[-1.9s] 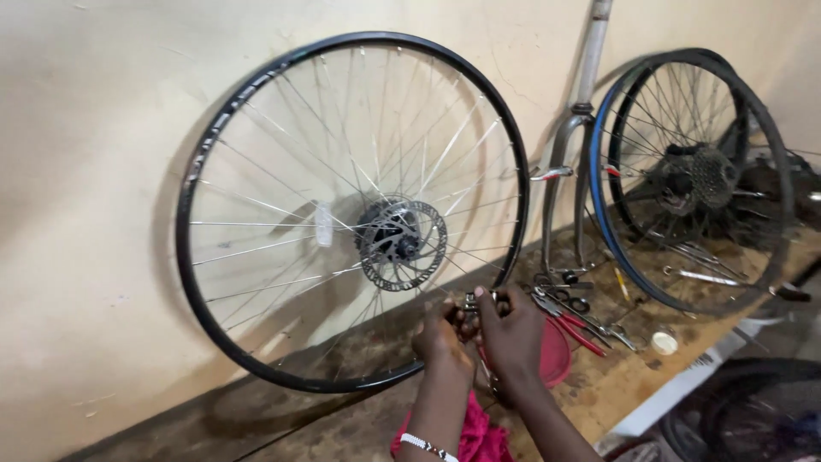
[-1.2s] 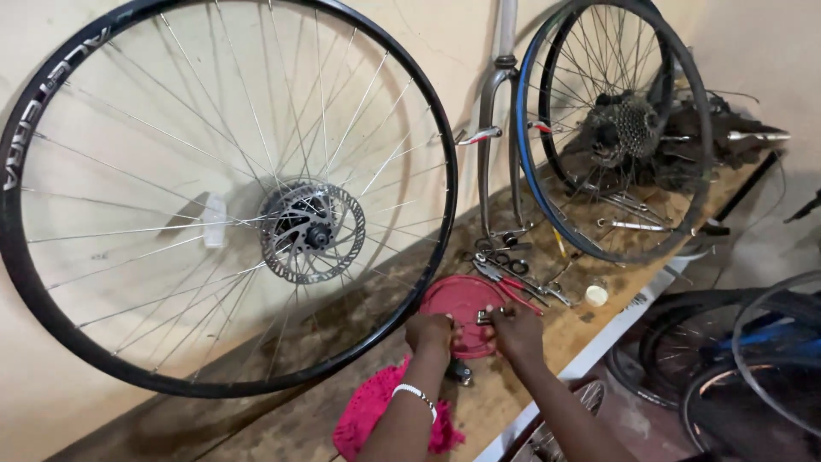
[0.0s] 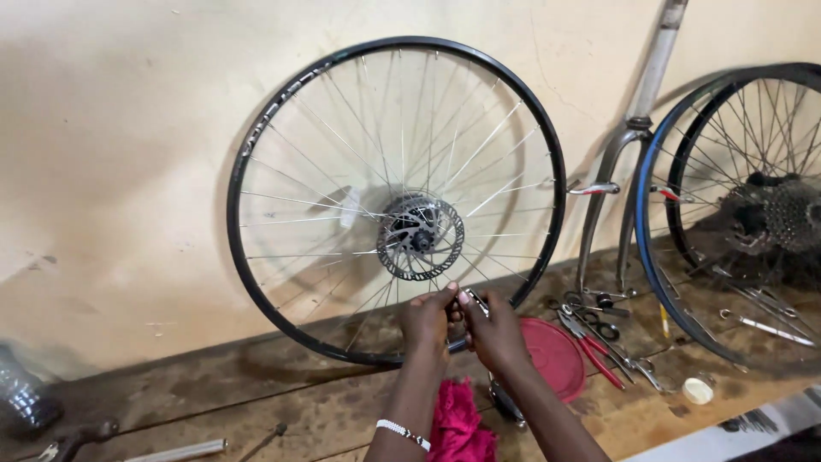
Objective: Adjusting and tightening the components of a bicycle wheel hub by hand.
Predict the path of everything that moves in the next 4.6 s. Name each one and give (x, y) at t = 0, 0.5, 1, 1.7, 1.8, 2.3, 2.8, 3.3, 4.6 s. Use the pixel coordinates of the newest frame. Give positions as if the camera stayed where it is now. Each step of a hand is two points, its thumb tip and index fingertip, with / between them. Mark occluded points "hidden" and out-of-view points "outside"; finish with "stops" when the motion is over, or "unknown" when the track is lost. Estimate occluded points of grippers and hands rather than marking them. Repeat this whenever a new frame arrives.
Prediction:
black bicycle wheel with silver disc rotor: (410, 223) (410, 223) (410, 223) (385, 221) (385, 222) (382, 225) (411, 223) (415, 225) (426, 227)
small folding hex key multi-tool: (476, 303) (440, 267) (420, 244) (417, 251) (422, 253) (424, 247) (440, 237) (438, 231) hidden
left hand: (455, 282)/(459, 298) (385, 237)/(387, 245) (355, 168)/(343, 143) (352, 171)/(347, 167) (355, 168)/(352, 135) (386, 145)/(374, 148) (413, 127)/(415, 139) (420, 129)/(425, 137) (430, 132)/(431, 142)
right hand: (463, 294)/(461, 305) (431, 255)/(430, 261) (418, 237)/(408, 251) (410, 243)/(412, 250) (412, 245)/(413, 249) (431, 233)/(420, 241) (431, 225)/(428, 235) (430, 223)/(427, 235) (460, 234)/(450, 246)

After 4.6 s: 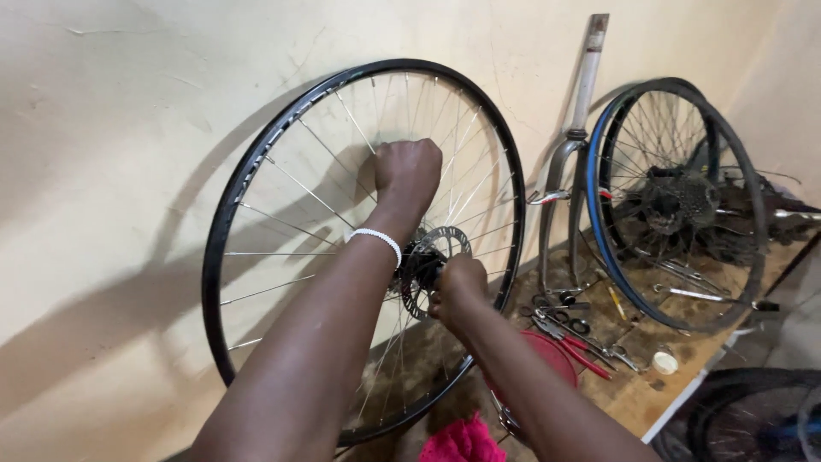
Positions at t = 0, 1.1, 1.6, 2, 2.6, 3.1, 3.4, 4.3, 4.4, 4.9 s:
right hand: (462, 266)/(450, 280) (457, 252)/(464, 259) (452, 250)/(451, 279) (450, 252)/(438, 286) (452, 282)/(459, 282) (449, 257)/(447, 271) (447, 255)/(448, 261) (459, 249)/(455, 279) (453, 254)/(454, 269) (441, 275)/(452, 272)

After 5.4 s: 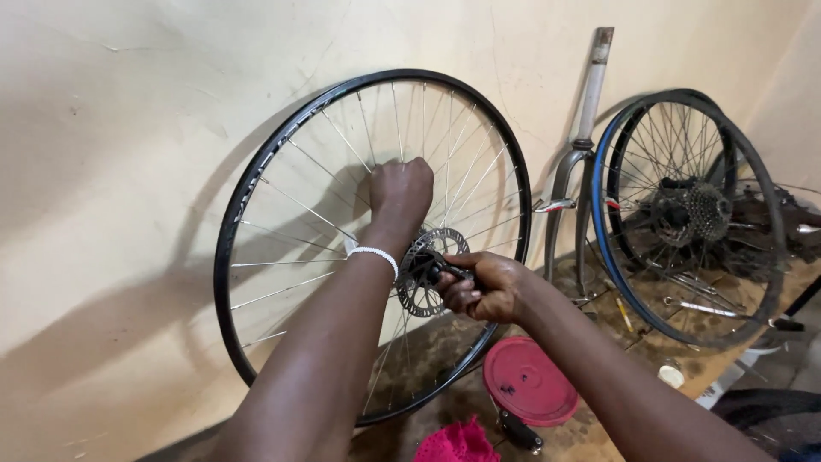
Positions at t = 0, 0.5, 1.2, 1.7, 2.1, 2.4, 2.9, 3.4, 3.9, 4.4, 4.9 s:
right hand: (443, 263)/(443, 276) (441, 283)/(457, 275) (442, 261)/(450, 282) (430, 277)/(451, 301) (440, 266)/(440, 277) (442, 288)/(454, 281) (448, 255)/(446, 292) (431, 274)/(446, 273) (449, 257)/(441, 286) (441, 287)/(452, 276) (456, 271)/(446, 291)

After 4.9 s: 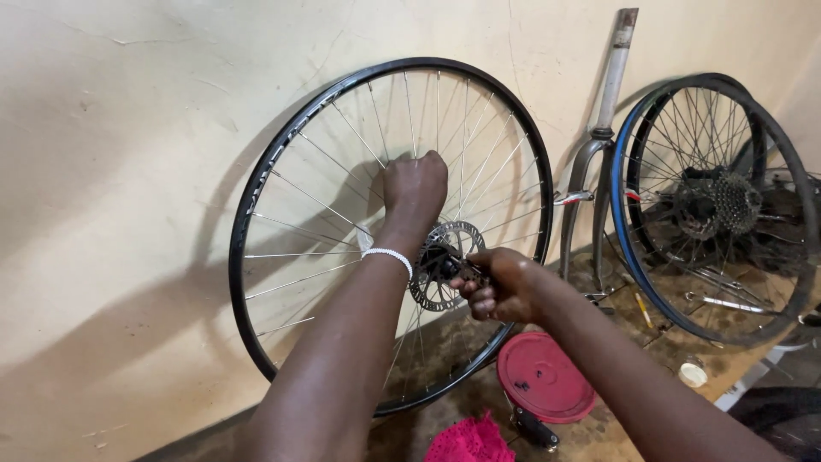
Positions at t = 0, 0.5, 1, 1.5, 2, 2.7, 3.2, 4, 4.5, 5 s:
right hand: (471, 262)/(461, 282) (455, 270)/(465, 260) (474, 252)/(460, 274) (456, 260)/(471, 261) (453, 265)/(475, 257) (458, 269)/(471, 263) (454, 260)/(460, 291) (464, 260)/(468, 277) (455, 259)/(465, 279) (459, 280)/(463, 265)

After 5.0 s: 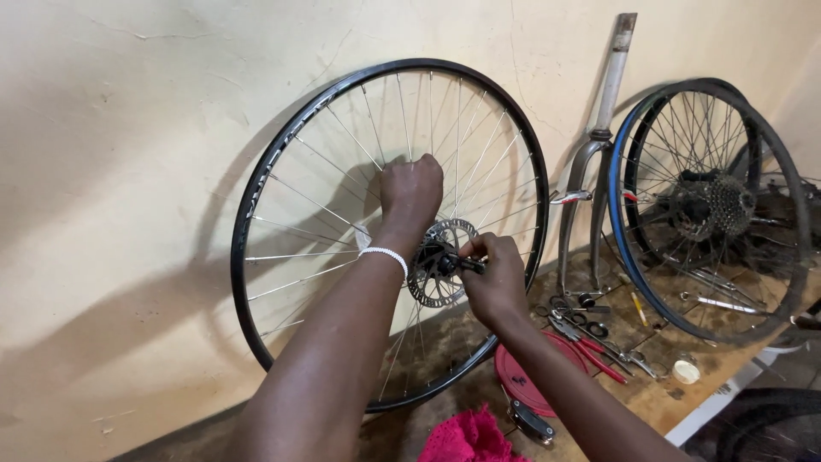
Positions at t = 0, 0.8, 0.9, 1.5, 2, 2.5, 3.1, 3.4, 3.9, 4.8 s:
small folding hex key multi-tool: (470, 264) (462, 264) (459, 257) (452, 258) (453, 260) (457, 261) (455, 259) (453, 262) (456, 263) (548, 339)
left hand: (424, 177)/(424, 180) (418, 180)/(417, 182) (417, 178)/(418, 181) (416, 179)/(415, 183) (416, 180)/(416, 183) (416, 181)/(417, 183) (418, 179)/(419, 184) (416, 181)/(420, 186) (417, 182)/(420, 187) (416, 189)/(418, 199)
right hand: (460, 271)/(464, 257) (445, 265)/(452, 266) (440, 257)/(447, 260) (434, 254)/(446, 261) (436, 258)/(446, 263) (437, 256)/(450, 258) (439, 260)/(449, 262) (432, 256)/(448, 255) (431, 259)/(449, 257) (526, 346)/(534, 355)

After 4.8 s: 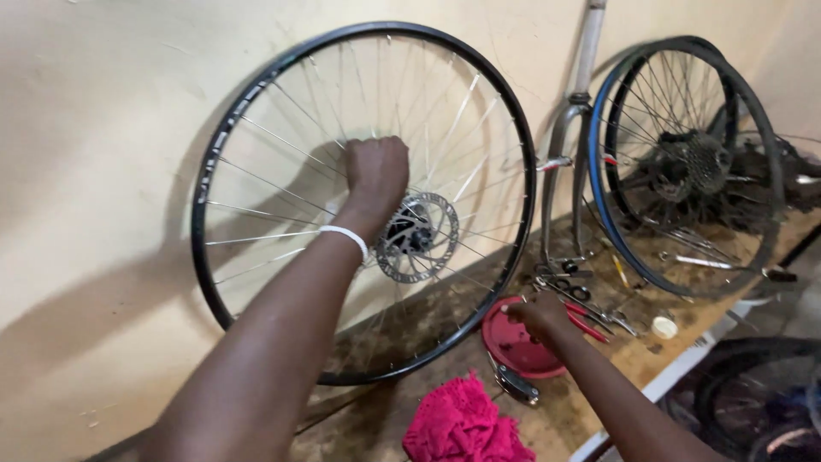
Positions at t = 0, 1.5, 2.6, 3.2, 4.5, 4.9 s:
black bicycle wheel with silver disc rotor: (398, 222) (392, 222) (393, 224) (404, 224) (432, 230) (435, 231)
small folding hex key multi-tool: (527, 304) (490, 276) (436, 233) (454, 226) hidden hidden
left hand: (388, 160)/(391, 171) (443, 290)/(448, 298) (270, 86)/(266, 67) (305, 82)/(293, 47) (395, 62)/(385, 26) (346, 122)/(369, 113)
right hand: (507, 312)/(514, 321) (487, 275)/(477, 267) (436, 217)/(423, 238) (449, 207)/(456, 240) (496, 221)/(486, 231) (488, 223)/(484, 229)

